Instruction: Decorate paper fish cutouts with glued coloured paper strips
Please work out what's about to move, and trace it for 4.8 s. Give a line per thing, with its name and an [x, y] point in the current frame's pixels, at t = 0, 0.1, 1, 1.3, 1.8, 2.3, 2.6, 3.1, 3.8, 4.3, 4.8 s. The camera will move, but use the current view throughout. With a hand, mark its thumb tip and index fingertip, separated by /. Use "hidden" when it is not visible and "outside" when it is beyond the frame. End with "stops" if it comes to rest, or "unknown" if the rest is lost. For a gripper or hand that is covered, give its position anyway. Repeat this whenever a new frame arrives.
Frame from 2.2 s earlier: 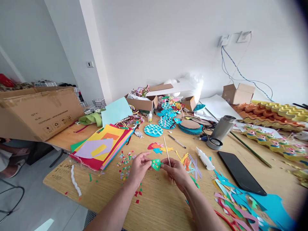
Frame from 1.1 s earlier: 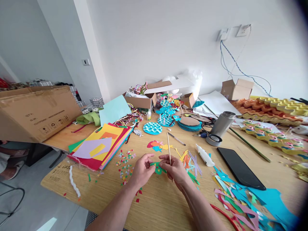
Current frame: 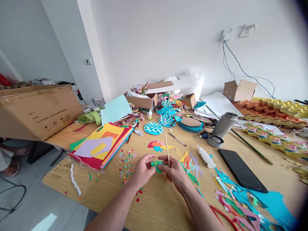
green spotted paper fish: [157, 166] [157, 166] [156, 163] [159, 157] [156, 139] [151, 138] stops
thin wooden stick: [168, 154] [168, 154] [173, 151] [178, 148] [168, 128] [167, 124] [165, 121] [226, 167] [174, 152] [172, 150] [170, 149]
left hand: [157, 168]/[157, 156] [157, 168]/[157, 157] [153, 164]/[153, 154] [151, 162]/[148, 151] [146, 156]/[144, 148] [148, 157]/[147, 150] [147, 155]/[146, 150] [134, 148]/[131, 143] [113, 182]/[111, 172] [116, 181]/[115, 173] [117, 181]/[115, 173]
right hand: [157, 165]/[158, 159] [157, 165]/[158, 159] [161, 159]/[163, 157] [165, 156]/[167, 153] [160, 136]/[162, 136] unknown

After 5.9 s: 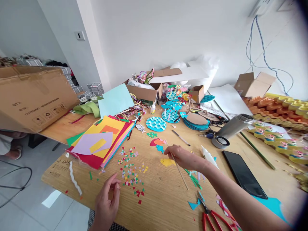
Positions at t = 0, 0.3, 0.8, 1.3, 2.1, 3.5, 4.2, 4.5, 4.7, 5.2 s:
thin wooden stick: [178, 167] [174, 180] [174, 194] [197, 207] [235, 220] [225, 200] stops
yellow paper fish: [167, 162] [164, 173] [163, 174] [166, 173] stops
white glue bottle: [209, 158] [209, 158] [209, 158] [209, 158] [209, 158] [211, 158] [233, 158] [248, 188] [241, 197] [196, 190]
left hand: [117, 185]/[117, 176] [117, 185]/[117, 175] [119, 186]/[121, 177] [118, 186]/[119, 178] [113, 185]/[113, 176] [156, 160]/[156, 149] [156, 159]/[161, 149] [171, 174]/[172, 173] [172, 181]/[170, 179] [169, 180]/[170, 180]
right hand: [173, 155]/[165, 156] [170, 166]/[162, 166] [174, 181]/[165, 180] [193, 187]/[183, 179] [235, 206]/[217, 197] [211, 161]/[213, 159] [234, 154]/[228, 154] [255, 187]/[242, 180] [251, 200]/[238, 190] [198, 197]/[194, 188]

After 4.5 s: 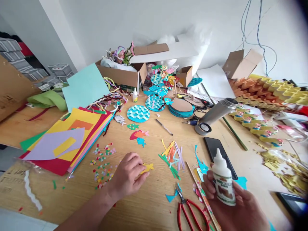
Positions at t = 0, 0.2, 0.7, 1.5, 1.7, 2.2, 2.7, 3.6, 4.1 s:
white glue bottle: [223, 181] [215, 192] [172, 188] [160, 198] stops
orange paper strip: hidden hidden hidden hidden hidden hidden [175, 153] [141, 175] [141, 174]
left hand: [147, 172]/[148, 170] [149, 178]/[148, 175] [147, 176]/[148, 176] [140, 162]/[144, 161] [139, 162]/[144, 160] [139, 161]/[144, 161] [139, 162]/[144, 163] [129, 163]/[139, 164] [129, 168]/[142, 169]
right hand: [230, 181]/[218, 172] [224, 196]/[213, 184] [172, 196]/[170, 184] [177, 154]/[172, 151] [174, 151]/[170, 148] [173, 150]/[170, 153] [185, 152]/[183, 156] [142, 181]/[141, 188] [141, 179]/[142, 186]

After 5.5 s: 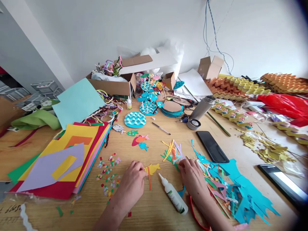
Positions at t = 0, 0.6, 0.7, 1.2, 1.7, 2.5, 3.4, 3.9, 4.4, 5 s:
green paper strip: [176, 166] [176, 166] [175, 164] [173, 162] [162, 172] [153, 175] [153, 179] stops
left hand: [139, 177]/[150, 180] [140, 177]/[151, 179] [139, 177]/[151, 179] [139, 176]/[151, 179] [141, 176]/[151, 179] [141, 175]/[149, 179] [140, 175]/[149, 174] stops
right hand: [181, 165]/[179, 167] [183, 166]/[181, 169] [180, 166]/[180, 168] [182, 170]/[183, 174] [166, 182]/[164, 185] [158, 188]/[155, 194] [170, 167]/[168, 169] [180, 153]/[178, 155] [185, 167]/[183, 169] [186, 157]/[186, 160]

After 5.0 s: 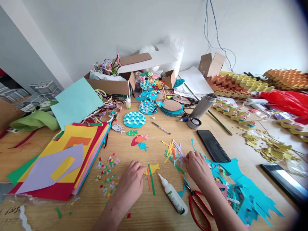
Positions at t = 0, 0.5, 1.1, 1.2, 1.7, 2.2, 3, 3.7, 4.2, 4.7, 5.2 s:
lilac paper strip: [180, 151] [180, 151] [180, 150] [180, 150] [182, 149] [182, 152] [160, 162] [157, 171] [157, 171] [157, 168] [161, 164]
right hand: [186, 157]/[187, 160] [187, 156]/[187, 159] [188, 156]/[187, 159] [188, 157]/[187, 159] [188, 156]/[188, 160] [192, 157]/[189, 159] [169, 166]/[167, 171] [164, 174]/[165, 179] [163, 174]/[166, 179] [166, 172]/[166, 176] [171, 168]/[169, 172]

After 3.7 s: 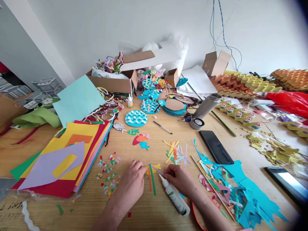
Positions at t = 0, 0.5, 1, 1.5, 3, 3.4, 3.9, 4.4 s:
white glue bottle: [176, 198] [176, 198] [176, 198] [176, 198] [179, 159] [174, 164] [163, 164] [163, 163]
orange paper strip: [150, 179] [150, 179] [150, 179] [150, 179] [150, 179] [150, 179] [151, 178] [142, 170]
green paper strip: [153, 180] [153, 180] [153, 180] [153, 180] [153, 180] [153, 180] [153, 179] [143, 168]
lilac paper strip: [158, 171] [158, 171] [158, 168] [162, 164] hidden hidden hidden hidden
left hand: [141, 173]/[149, 175] [141, 174]/[149, 175] [141, 174]/[151, 172] [142, 177]/[153, 173] [141, 177]/[151, 173] [148, 187]/[157, 183] [152, 194]/[157, 181] [143, 176]/[146, 167]
right hand: [165, 174]/[167, 179] [165, 174]/[167, 179] [167, 172]/[167, 177] [172, 168]/[171, 172] [181, 146]/[173, 143] [174, 153]/[170, 152] [158, 156]/[158, 156] [157, 156]/[157, 155]

